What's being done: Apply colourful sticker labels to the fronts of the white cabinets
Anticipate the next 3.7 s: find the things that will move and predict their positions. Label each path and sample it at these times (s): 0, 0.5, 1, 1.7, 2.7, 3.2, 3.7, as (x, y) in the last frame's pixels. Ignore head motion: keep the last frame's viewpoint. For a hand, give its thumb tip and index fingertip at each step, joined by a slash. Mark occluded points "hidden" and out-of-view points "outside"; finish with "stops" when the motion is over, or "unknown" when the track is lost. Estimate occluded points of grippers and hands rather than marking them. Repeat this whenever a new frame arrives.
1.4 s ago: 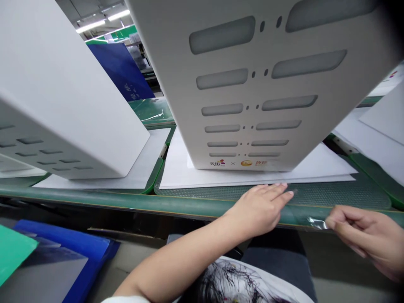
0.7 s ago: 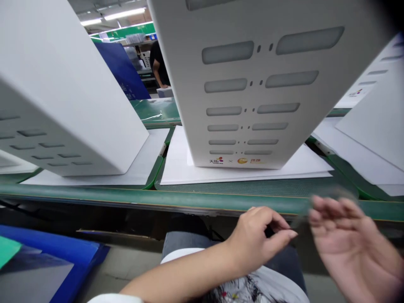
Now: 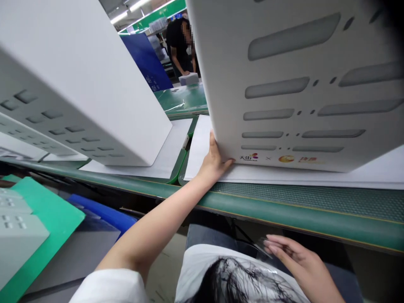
clear transfer film strip: (262, 247) (267, 249) (270, 253) (264, 252) (277, 244) (278, 243) (237, 231)
left hand: (231, 161)/(211, 130) (233, 161)/(212, 130) (239, 166)/(210, 130) (242, 162)/(217, 133) (237, 162)/(216, 136) (233, 172)/(217, 138) (172, 229)/(167, 214)
right hand: (270, 248)/(263, 239) (277, 247)/(269, 240) (280, 248)/(273, 242) (271, 251)/(267, 242) (283, 248)/(280, 244) (283, 248)/(280, 246) (242, 231)/(241, 226)

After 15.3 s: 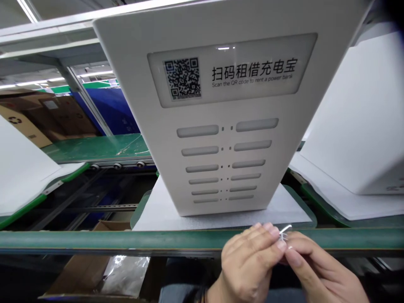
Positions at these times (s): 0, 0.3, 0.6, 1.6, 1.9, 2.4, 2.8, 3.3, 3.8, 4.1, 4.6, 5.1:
colourful logo sticker label: (283, 237) (292, 245) (291, 246) (292, 245) (286, 237) (286, 236) (279, 230) (280, 235) (283, 236) (287, 239) (284, 237) (285, 245)
left hand: (279, 257)/(287, 247) (283, 257)/(295, 244) (289, 250)/(293, 240) (288, 257)/(292, 244) (280, 250)/(283, 237) (283, 247)/(285, 235) (275, 240)/(279, 230) (276, 241)/(279, 231) (279, 247)/(281, 236) (284, 251)/(286, 240) (279, 248)/(281, 237) (281, 252)/(282, 240)
right hand: (287, 256)/(281, 255) (293, 256)/(286, 255) (290, 261)/(280, 253) (295, 261)/(284, 249) (288, 258)/(279, 243) (285, 252)/(275, 240) (284, 253)/(278, 242) (288, 260)/(279, 251) (286, 260)/(278, 250) (287, 259)/(278, 246) (290, 259)/(279, 246) (291, 265)/(286, 259)

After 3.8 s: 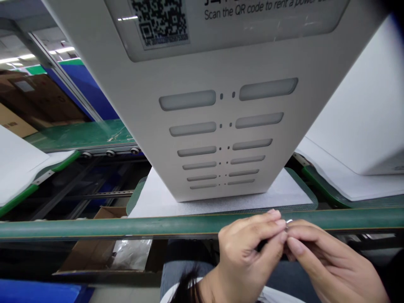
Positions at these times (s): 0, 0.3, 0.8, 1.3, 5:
colourful logo sticker label: (288, 224) (293, 227) (289, 225) (289, 233) (275, 256)
left hand: (285, 237)/(289, 226) (290, 242)/(294, 231) (284, 239)/(288, 227) (286, 243)/(289, 231) (265, 243)/(266, 231)
right hand: (288, 247)/(281, 238) (290, 246)/(281, 233) (294, 246)/(282, 233) (294, 252)/(289, 246) (287, 250)/(283, 247)

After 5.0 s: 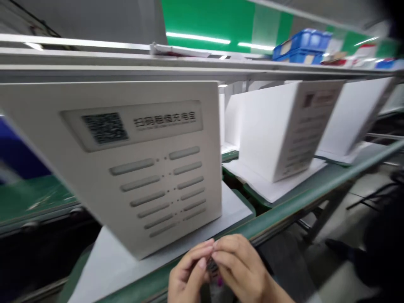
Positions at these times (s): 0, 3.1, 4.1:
colourful logo sticker label: (215, 271) outside hidden
left hand: (205, 262)/(211, 253) outside outside
right hand: (223, 262)/(216, 259) (138, 288)/(133, 291) outside

